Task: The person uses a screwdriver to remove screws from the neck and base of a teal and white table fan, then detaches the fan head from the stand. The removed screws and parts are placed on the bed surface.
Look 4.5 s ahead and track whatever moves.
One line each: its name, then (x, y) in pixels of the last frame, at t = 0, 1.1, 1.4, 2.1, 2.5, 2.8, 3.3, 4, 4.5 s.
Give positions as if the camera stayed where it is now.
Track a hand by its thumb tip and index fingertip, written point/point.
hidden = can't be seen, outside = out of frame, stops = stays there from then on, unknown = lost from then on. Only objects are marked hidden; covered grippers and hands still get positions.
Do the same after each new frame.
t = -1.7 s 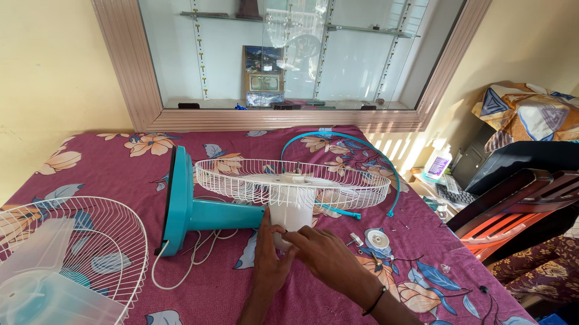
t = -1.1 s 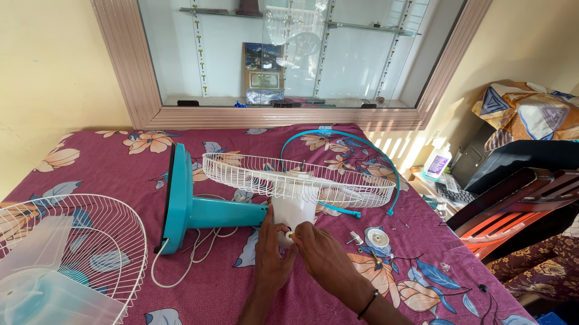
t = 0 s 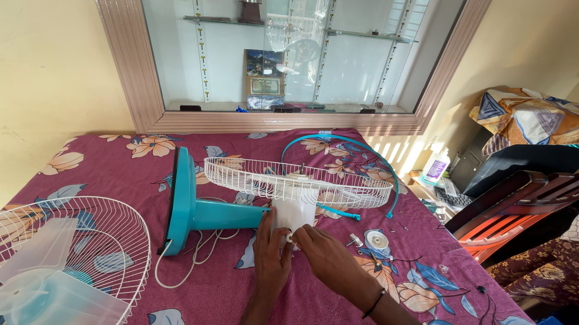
yellow-handled screwdriver: (294, 238) (298, 241) (301, 242) (299, 242) (301, 244) (300, 248) (296, 245) (318, 248) (329, 233)
right hand: (304, 250)/(299, 241) (304, 254)/(302, 243) (297, 254)/(299, 242) (309, 252)/(303, 242) (294, 250)/(304, 243) (297, 252)/(304, 248) (299, 263)/(297, 242) (320, 258)/(319, 245) (329, 241)/(328, 227)

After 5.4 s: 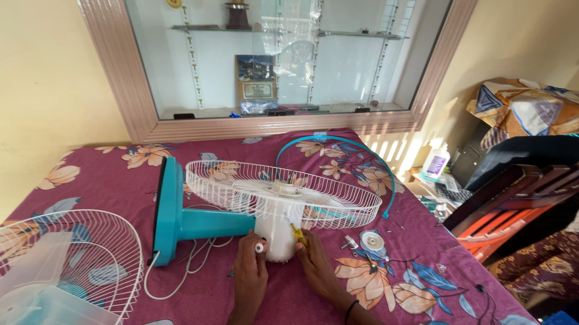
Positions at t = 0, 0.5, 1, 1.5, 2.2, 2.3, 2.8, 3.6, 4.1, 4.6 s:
teal and white table fan: (270, 217) (268, 216) (272, 211) (275, 212) stops
yellow-handled screwdriver: (299, 236) (306, 233) (311, 223) (314, 223) (311, 224) (310, 223) (313, 222) (313, 220) (312, 220) (309, 225)
small white oscillation knob: (260, 247) (262, 250) (274, 252) (282, 255) (282, 247) (280, 245) (283, 239) stops
left hand: (263, 243)/(264, 241) (268, 248)/(263, 244) (274, 249)/(272, 247) (280, 259)/(278, 256) (282, 249)/(280, 243) (279, 247)/(279, 239) (283, 241)/(278, 234) (283, 236)/(265, 216) (279, 236)/(262, 218) (280, 236)/(281, 229)
right hand: (297, 241)/(300, 230) (275, 256)/(304, 227) (286, 254)/(295, 236) (304, 254)/(306, 250) (290, 250)/(295, 235) (287, 249)/(296, 236) (290, 244)/(304, 217) (291, 242)/(305, 216) (290, 244)/(306, 216) (303, 239)/(313, 240)

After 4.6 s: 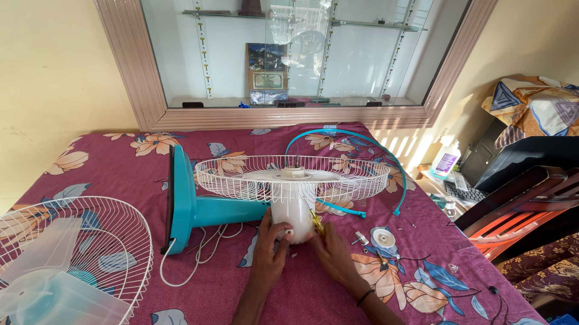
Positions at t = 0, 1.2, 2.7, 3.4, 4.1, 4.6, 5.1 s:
yellow-handled screwdriver: (317, 222) (338, 241) (311, 229) (310, 229) (351, 222) (337, 244) (347, 249)
small white oscillation knob: (289, 232) (287, 238) (286, 249) (279, 251) (280, 245) (281, 240) (286, 240)
left hand: (288, 233)/(289, 225) (290, 238)/(285, 232) (290, 247)/(283, 243) (286, 245)/(281, 245) (284, 243)/(278, 238) (296, 246)/(264, 222) (291, 252)/(267, 221)
right hand: (311, 235)/(320, 237) (339, 246)/(340, 231) (319, 233)/(314, 244) (317, 231)/(308, 239) (355, 225)/(352, 227) (334, 246)/(341, 239) (284, 255)/(296, 228)

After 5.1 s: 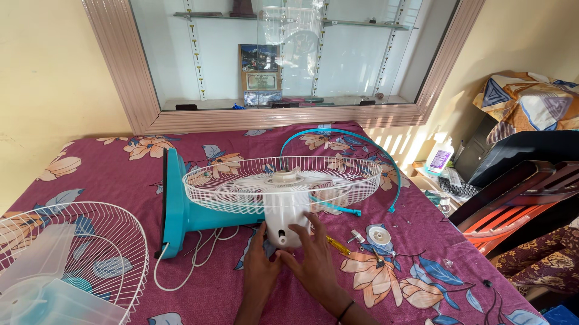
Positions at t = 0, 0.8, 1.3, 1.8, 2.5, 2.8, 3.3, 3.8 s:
small white oscillation knob: (282, 239) (309, 235) (309, 233) (307, 233) (323, 213) (323, 213) (319, 225) (324, 227)
left hand: (288, 251)/(263, 221) (297, 234)/(270, 215) (294, 232)/(269, 208) (293, 233)/(269, 209) (295, 233)/(279, 208) (294, 234)/(280, 210) (306, 238)/(265, 214) (304, 246)/(276, 221)
right hand: (281, 254)/(292, 227) (305, 237)/(321, 208) (311, 237)/(320, 206) (310, 237)/(315, 210) (329, 206)/(320, 211) (331, 210)/(320, 206) (322, 218)/(313, 222) (328, 224)/(319, 230)

